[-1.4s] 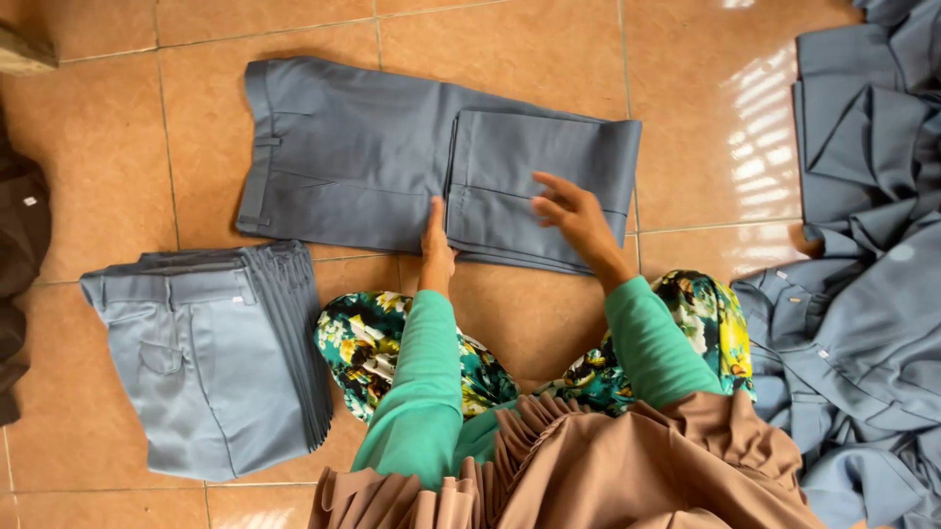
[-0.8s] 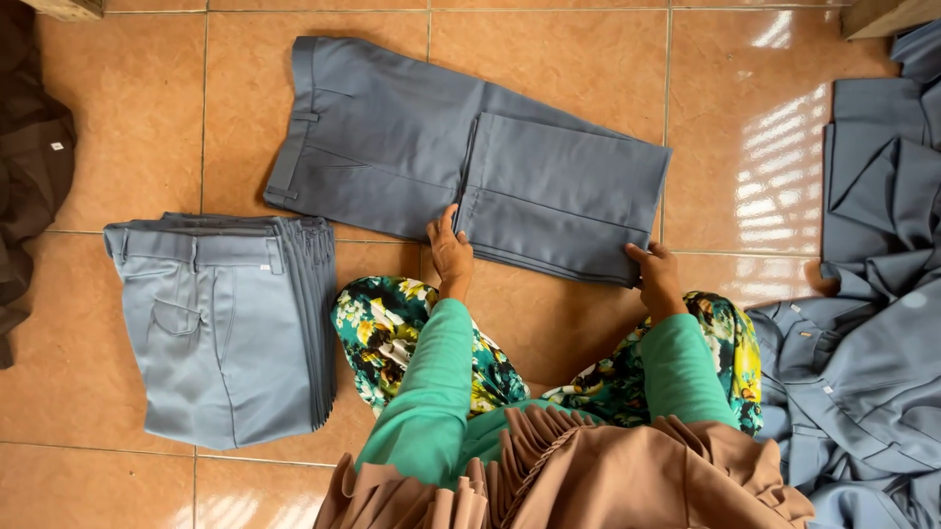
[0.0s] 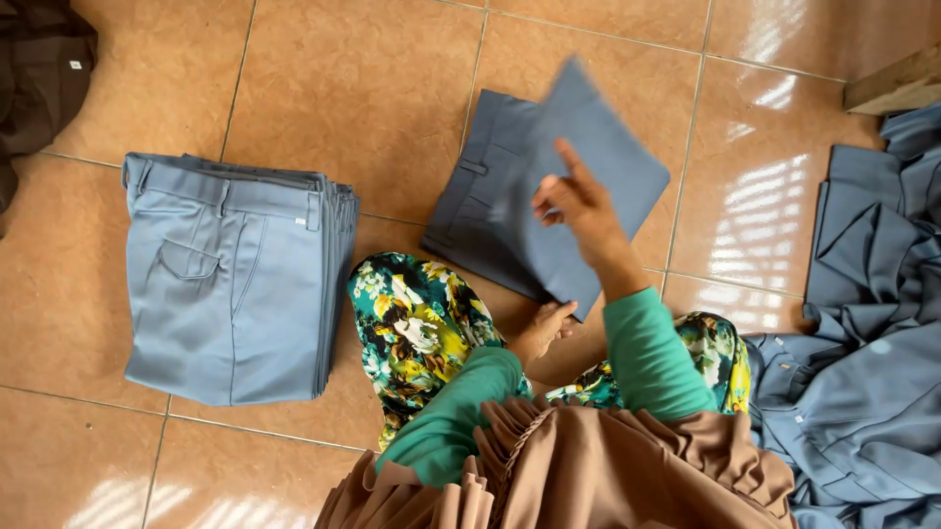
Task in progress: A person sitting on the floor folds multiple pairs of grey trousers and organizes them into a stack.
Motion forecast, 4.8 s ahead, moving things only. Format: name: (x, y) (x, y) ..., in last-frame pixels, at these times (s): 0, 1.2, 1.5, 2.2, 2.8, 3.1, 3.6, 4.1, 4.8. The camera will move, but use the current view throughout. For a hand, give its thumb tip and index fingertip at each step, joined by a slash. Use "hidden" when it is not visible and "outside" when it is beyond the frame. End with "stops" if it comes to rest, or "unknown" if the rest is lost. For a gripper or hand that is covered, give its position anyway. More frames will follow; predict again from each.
grey trousers: (559, 198) (544, 207) (541, 206) (486, 229) (543, 206) (541, 206) (543, 234) (426, 153) (223, 287)
left hand: (578, 300)/(568, 302) (452, 255)/(437, 239) (472, 250)/(435, 227) (476, 254)/(456, 237) (545, 298)/(534, 330) (539, 276)/(520, 278) (523, 290)/(508, 276) (362, 275)/(358, 243) (242, 390)/(194, 392)
right hand: (547, 181)/(559, 149) (582, 282)/(580, 244) (553, 302)/(573, 256) (553, 316)/(532, 273) (562, 286)/(564, 279) (557, 278)/(558, 274) (628, 203)/(635, 213) outside (302, 228)/(324, 203)

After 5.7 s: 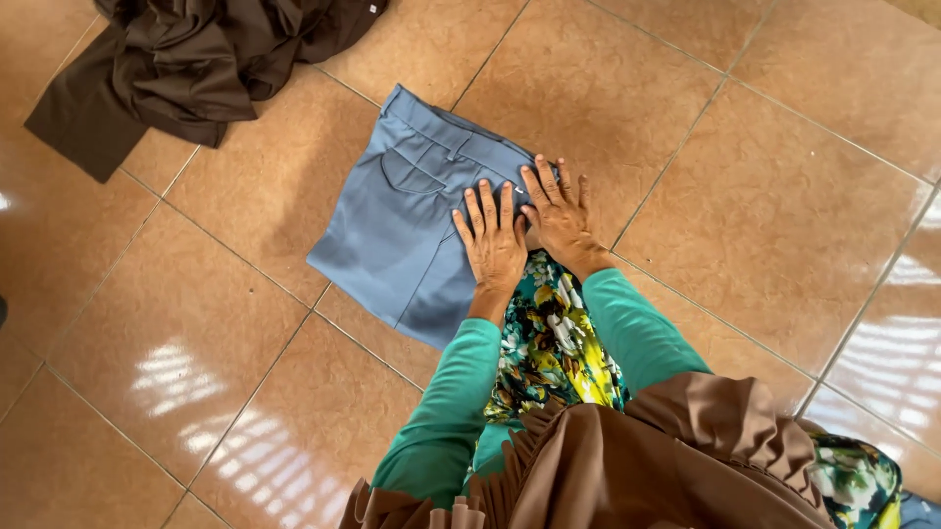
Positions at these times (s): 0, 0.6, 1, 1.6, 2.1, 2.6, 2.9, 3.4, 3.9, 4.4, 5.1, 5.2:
grey trousers: outside outside outside outside outside outside outside outside outside outside (921, 338) (930, 339)
left hand: (521, 216)/(505, 184) (622, 226)/(623, 193) (653, 258)/(649, 228) (899, 450)/(929, 429) outside/(910, 522) (838, 479)/(849, 448) (912, 503)/(917, 480) (911, 438)/(887, 413) (860, 363)/(920, 351) (858, 324)/(832, 336) (777, 370)/(798, 368) (799, 371)/(796, 365)
right hand: (526, 207)/(524, 168) (637, 227)/(660, 192) (679, 268)/(703, 242) (915, 459)/outside outside outside outside outside outside outside (841, 328)/(865, 306) (858, 322)/(876, 315)

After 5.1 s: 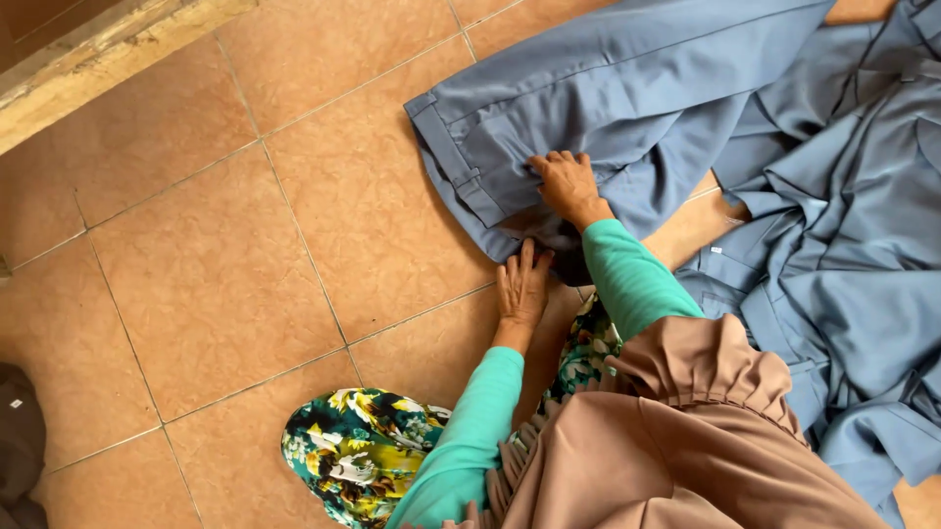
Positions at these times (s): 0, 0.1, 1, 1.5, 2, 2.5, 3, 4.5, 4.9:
grey trousers: (617, 103) (619, 100) (581, 146) (562, 158) (571, 161) (530, 179) (400, 263) (344, 301) (301, 316)
left hand: (542, 272)/(548, 257) (545, 265)/(540, 261) (474, 302)/(465, 289) (434, 300)/(419, 286) (448, 311)/(448, 278) (349, 347)/(327, 324) (361, 330)/(391, 335) (333, 320)/(363, 300) (239, 361)/(282, 336)
right hand: (542, 192)/(531, 163) (540, 179)/(540, 164) (462, 152)/(462, 149) (483, 288)/(469, 291) (471, 294)/(475, 293) (523, 252)/(524, 256) (381, 333)/(389, 340) (450, 296)/(457, 300) (466, 259)/(459, 253)

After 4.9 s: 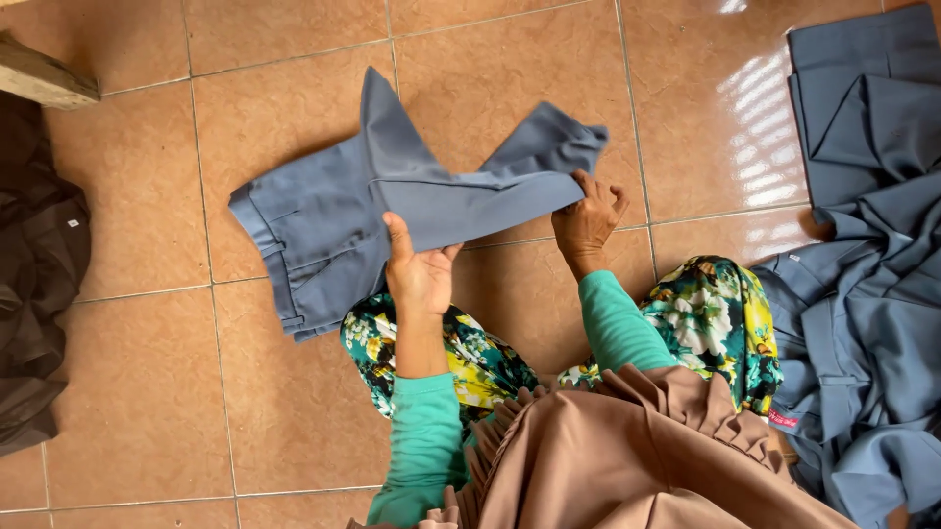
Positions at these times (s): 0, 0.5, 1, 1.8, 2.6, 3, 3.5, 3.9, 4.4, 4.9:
grey trousers: (419, 198) (426, 154) (392, 193) (433, 176) (447, 205) (449, 206) (451, 203) (461, 189) (435, 207) (435, 207)
left hand: (382, 207)/(416, 202) (294, 152)/(326, 146) (287, 204)/(322, 205) (335, 229)/(343, 246) (520, 268)/(518, 256) (525, 273)/(526, 262) (486, 239)/(520, 247) (355, 188)/(379, 178) (416, 236)/(421, 255) (424, 236)/(426, 253)
right hand: (569, 198)/(567, 190) (642, 109)/(629, 117) (501, 252)/(501, 238) (652, 206)/(634, 207) (635, 226)/(661, 217) (657, 240)/(686, 206) (668, 172)/(678, 178) (681, 119)/(684, 116) (646, 225)/(650, 224) (633, 233)/(668, 225)

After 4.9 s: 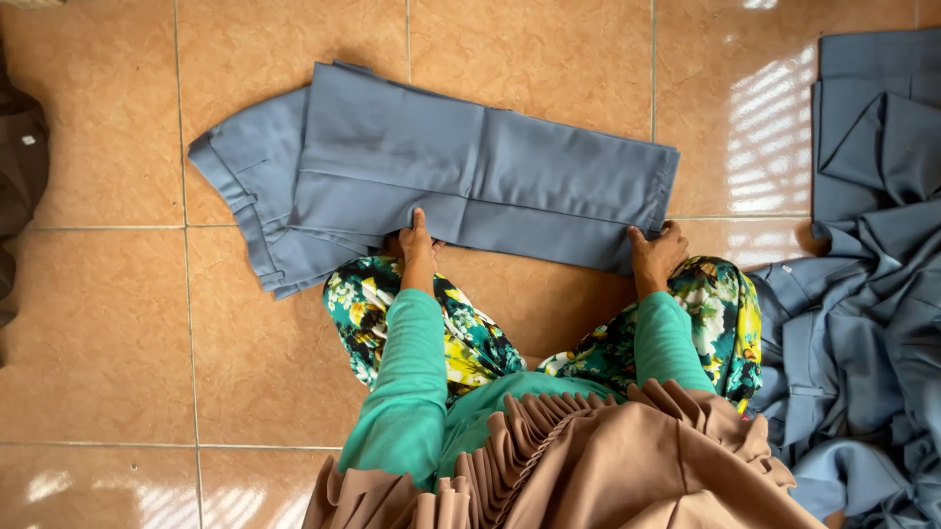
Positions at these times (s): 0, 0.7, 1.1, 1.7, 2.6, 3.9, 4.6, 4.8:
grey trousers: (434, 176) (458, 180) (544, 184) (461, 190) (563, 185) (528, 174) (511, 205) (468, 222)
left hand: (418, 205)/(418, 223) (503, 219)/(509, 191) (650, 239)/(652, 215) (500, 224)/(486, 217) (552, 255)/(555, 212) (441, 215)/(436, 213) (476, 255)/(474, 248) (449, 250)/(437, 236)
right hand: (630, 229)/(666, 226) (726, 200)/(724, 167) (846, 170)/(866, 133) (592, 201)/(600, 173) (735, 191)/(736, 186) (552, 281)/(564, 233) (567, 291)/(566, 234) (549, 296)/(528, 250)

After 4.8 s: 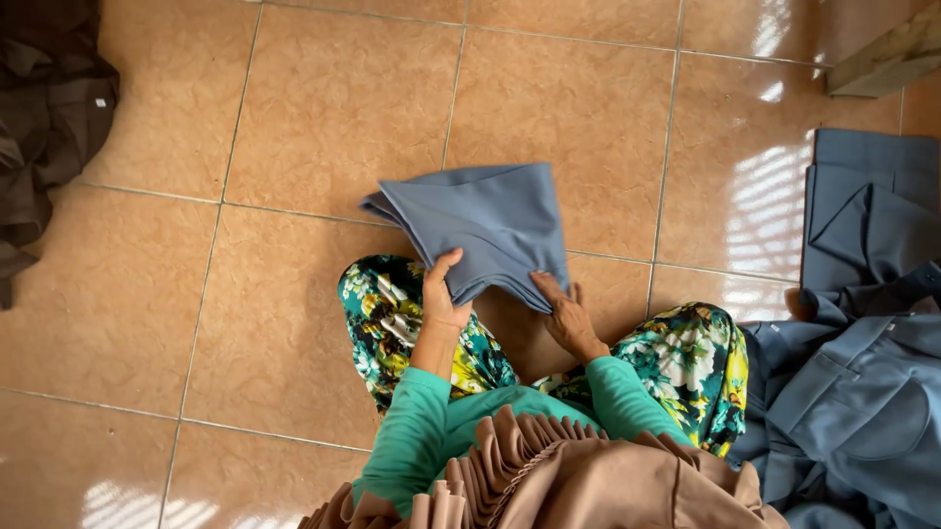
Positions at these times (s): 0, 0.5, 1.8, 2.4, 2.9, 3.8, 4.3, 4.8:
grey trousers: (482, 232) (545, 204) (379, 220) (257, 294) (259, 293) (245, 298) stops
left hand: (463, 250)/(453, 237) (569, 263)/(550, 300) (328, 263)/(326, 249) (285, 384)/(255, 398) (303, 381)/(264, 390) (314, 265)/(278, 251) (393, 221)/(367, 202) (495, 235)/(477, 212)
right hand: (546, 316)/(533, 270) (569, 286)/(566, 284) (446, 129)/(454, 121) (344, 229)/(359, 218) (336, 241)/(342, 222) (329, 251)/(319, 217) (432, 221)/(440, 187) (540, 243)/(557, 215)

